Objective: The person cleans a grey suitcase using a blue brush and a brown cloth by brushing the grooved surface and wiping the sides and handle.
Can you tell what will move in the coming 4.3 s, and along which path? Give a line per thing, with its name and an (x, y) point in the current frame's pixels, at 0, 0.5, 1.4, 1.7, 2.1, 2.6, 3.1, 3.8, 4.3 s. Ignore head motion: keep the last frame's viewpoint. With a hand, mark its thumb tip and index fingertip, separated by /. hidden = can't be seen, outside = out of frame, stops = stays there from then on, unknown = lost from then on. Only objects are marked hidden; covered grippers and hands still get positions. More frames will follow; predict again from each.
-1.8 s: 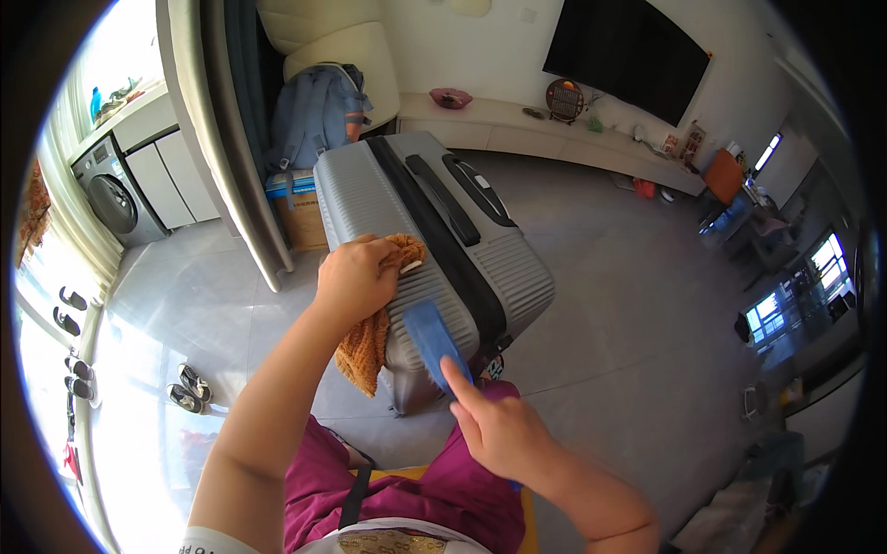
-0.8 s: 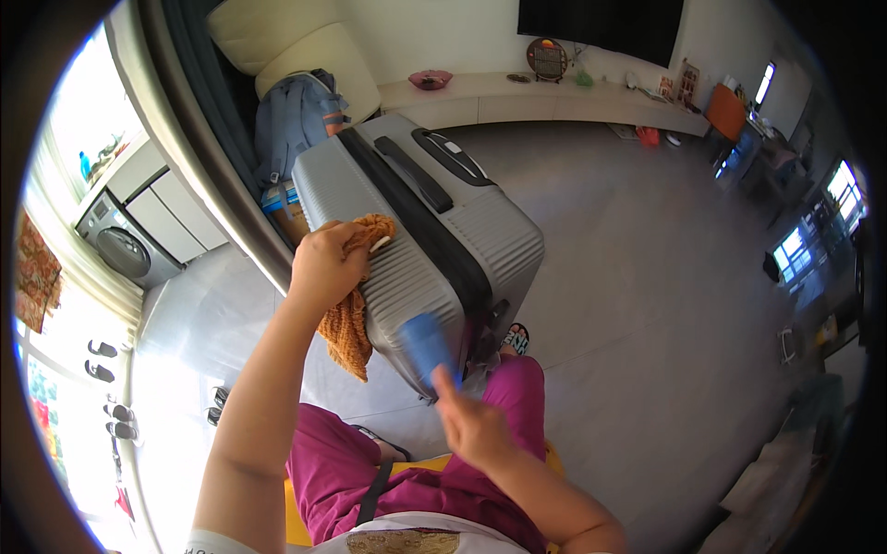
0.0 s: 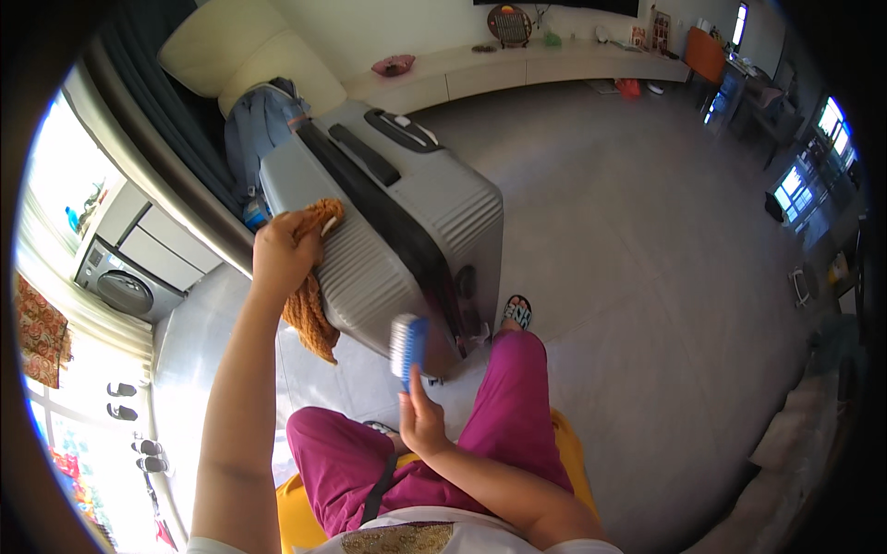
grey ribbed suitcase: (388, 233) (391, 225) (381, 232) (370, 224) (349, 227) (326, 238) (338, 245) (361, 258) (373, 245)
blue scrub brush: (409, 366) (447, 313) (440, 333) (448, 280) (388, 162) (363, 209) (363, 157) (389, 167) (395, 168)
brown cloth: (310, 284) (314, 282) (294, 274) (311, 254) (327, 323) (293, 334) (317, 346) (263, 354) (292, 370)
left hand: (312, 227)/(308, 213) (316, 230)/(315, 216) (296, 236)/(300, 223) (310, 266)/(315, 244) (310, 303)/(311, 285) (284, 295)/(284, 287) (312, 285)/(316, 275) (266, 300)/(267, 293) (297, 327)/(300, 307)
right hand: (400, 395)/(413, 364) (430, 349)/(447, 317) (433, 374)/(442, 337) (445, 330)/(458, 276) (410, 188)/(397, 153) (379, 243)/(384, 183) (357, 181)/(379, 142) (381, 179)/(398, 154) (387, 183)/(406, 155)

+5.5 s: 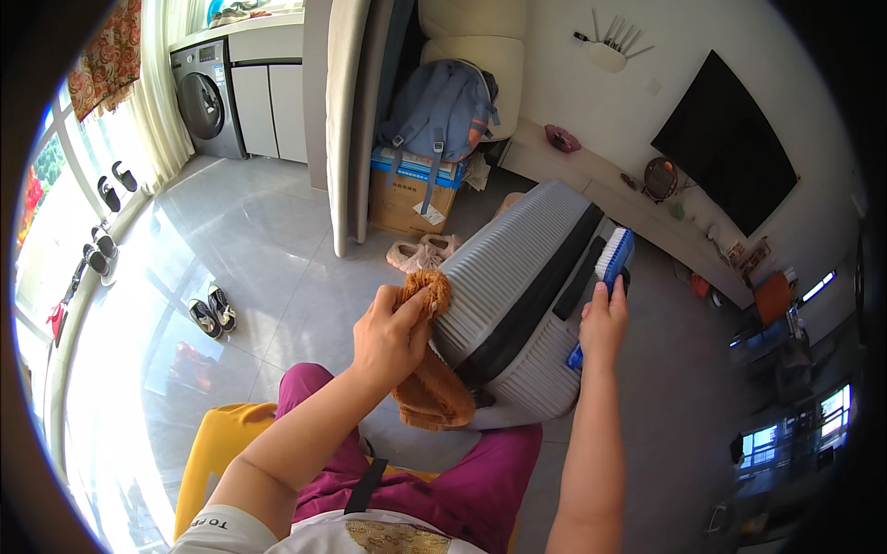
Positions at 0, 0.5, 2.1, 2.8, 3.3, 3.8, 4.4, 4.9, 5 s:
grey ribbed suitcase: (524, 305) (523, 313) (524, 331) (520, 333) (511, 328) (516, 327) (547, 324) (566, 313) (566, 315)
blue scrub brush: (606, 284) (599, 284) (605, 301) (608, 302) (601, 294) (602, 306) (595, 299) (640, 384) (634, 391)
brown cloth: (430, 353) (440, 297) (429, 369) (440, 309) (439, 299) (442, 325) (469, 345) (518, 415) (529, 413)
left hand: (434, 323)/(441, 301) (441, 313)/(446, 292) (433, 377)/(442, 363) (462, 332)/(463, 310) (449, 329)/(466, 301) (438, 351)/(467, 331) (477, 357)/(494, 334) (532, 404)/(554, 396) (541, 396)/(565, 386)
right hand: (600, 284)/(615, 274) (593, 289)/(607, 279) (597, 312)/(612, 295) (605, 313)/(617, 297) (596, 310)/(611, 292) (596, 321)/(613, 300) (590, 310)/(606, 289) (644, 390)/(639, 375) (638, 396)/(636, 378)

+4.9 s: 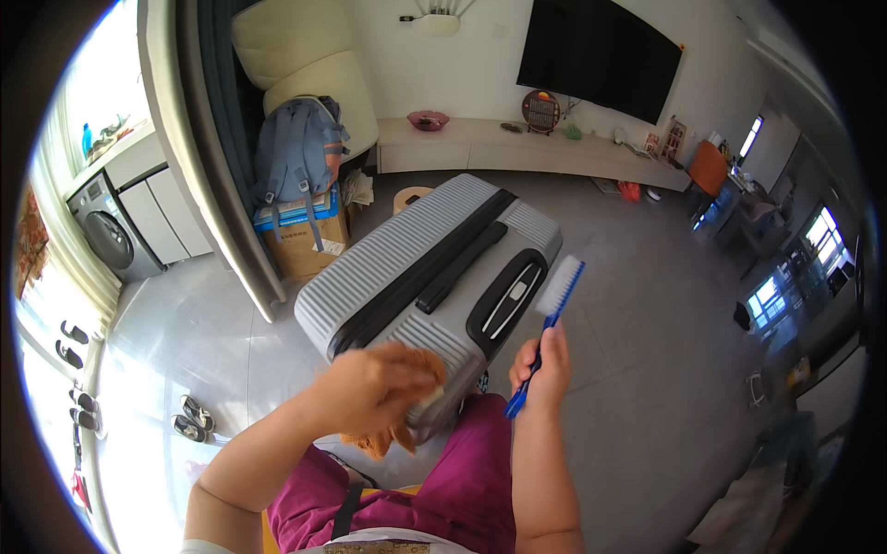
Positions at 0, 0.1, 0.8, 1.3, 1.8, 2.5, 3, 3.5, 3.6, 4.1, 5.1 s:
grey ribbed suitcase: (432, 288) (433, 290) (430, 290) (426, 307) (399, 333) (398, 328) (393, 314) (385, 315) (386, 319) (396, 319) (392, 315)
blue scrub brush: (550, 321) (549, 331) (553, 345) (540, 343) (531, 356) (496, 329) (488, 307) (493, 310) (503, 312) (540, 301) (544, 304)
brown cloth: (399, 409) (403, 403) (410, 374) (337, 439) (281, 423) (310, 369) (363, 392) (364, 398) (354, 394) (369, 401) (367, 403)
left hand: (410, 393)/(430, 376) (411, 382)/(431, 364) (436, 363)/(454, 344) (323, 445)/(338, 430) (280, 399)/(285, 379) (307, 343)/(316, 330) (369, 401)/(369, 387) (371, 399)/(368, 388) (363, 393)/(354, 379) (379, 406)/(377, 396) (370, 398)/(368, 390)
right hand: (555, 326)/(548, 313) (552, 336)/(549, 316) (555, 353)/(553, 333) (514, 362)/(535, 333) (495, 367)/(494, 347) (475, 343)/(472, 333) (470, 324)/(470, 314) (474, 324)/(474, 316) (482, 327)/(483, 319) (523, 317)/(523, 312) (524, 333)/(528, 313)

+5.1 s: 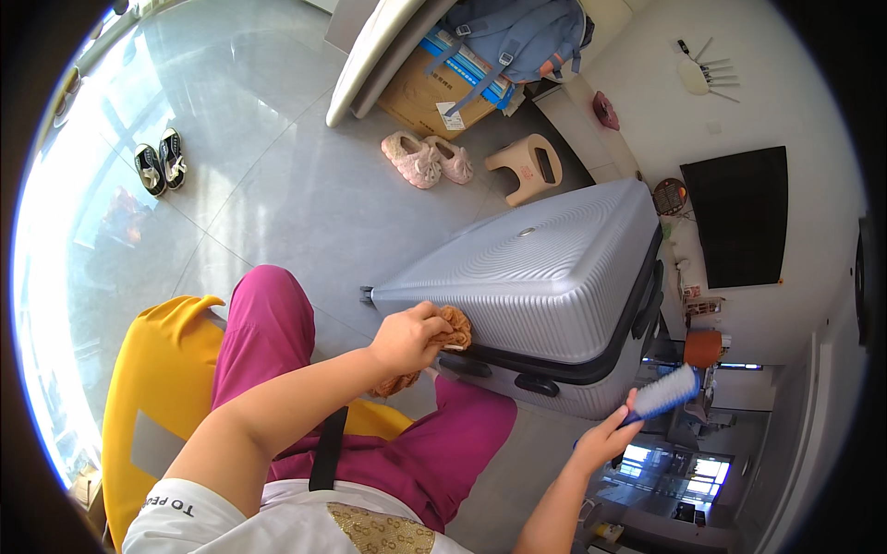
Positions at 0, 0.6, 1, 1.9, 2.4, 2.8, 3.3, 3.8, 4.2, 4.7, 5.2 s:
grey ribbed suitcase: (538, 294) (555, 310) (573, 305) (578, 314) (578, 314) (576, 313) (576, 309) (576, 314) (573, 307) stops
blue scrub brush: (649, 407) (491, 391) (512, 373) (501, 348) (493, 344) (497, 346) (492, 335) (489, 355) (509, 351) (558, 383) (592, 359)
brown cloth: (432, 341) (475, 199) (507, 245) (485, 317) (486, 320) (488, 320) (486, 325) (491, 332) (481, 321) (487, 323) (480, 326)
left hand: (441, 340)/(445, 330) (542, 258)/(606, 269) (549, 300)/(598, 300) (535, 291)/(599, 294) (539, 296)/(598, 297) (529, 302)/(594, 298) (529, 302)/(592, 292) (536, 304)/(594, 298) (533, 304)/(591, 297) (532, 306)/(592, 297) (525, 307)/(590, 293)
right hand: (621, 411)/(629, 397) (481, 404)/(492, 402) (506, 383)/(510, 386) (499, 360)/(504, 366) (491, 358)/(496, 364) (494, 356)/(500, 364) (487, 348)/(494, 355) (490, 361)/(498, 365) (503, 368)/(511, 369) (548, 393)/(534, 399) (574, 365)/(554, 374)

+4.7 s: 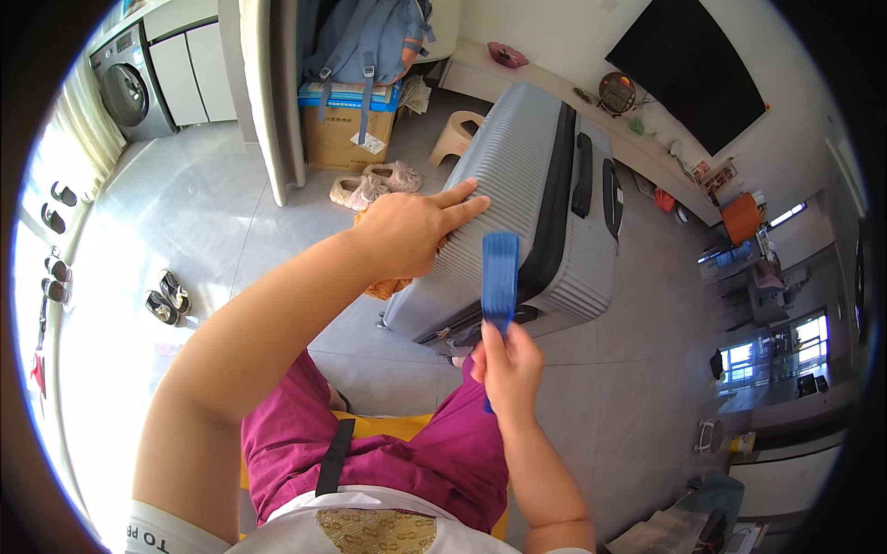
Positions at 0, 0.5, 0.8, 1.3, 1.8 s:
blue scrub brush: (499, 302) (519, 259) (507, 267) (502, 270) (488, 247)
left hand: (423, 242)/(478, 200) (422, 247)/(477, 200) (428, 244)/(479, 201) (423, 258)/(477, 203) (425, 260)/(477, 202)
right hand: (492, 317)/(484, 330) (501, 275)/(486, 294) (489, 278)/(476, 296) (482, 272)/(467, 289) (486, 251)/(470, 271)

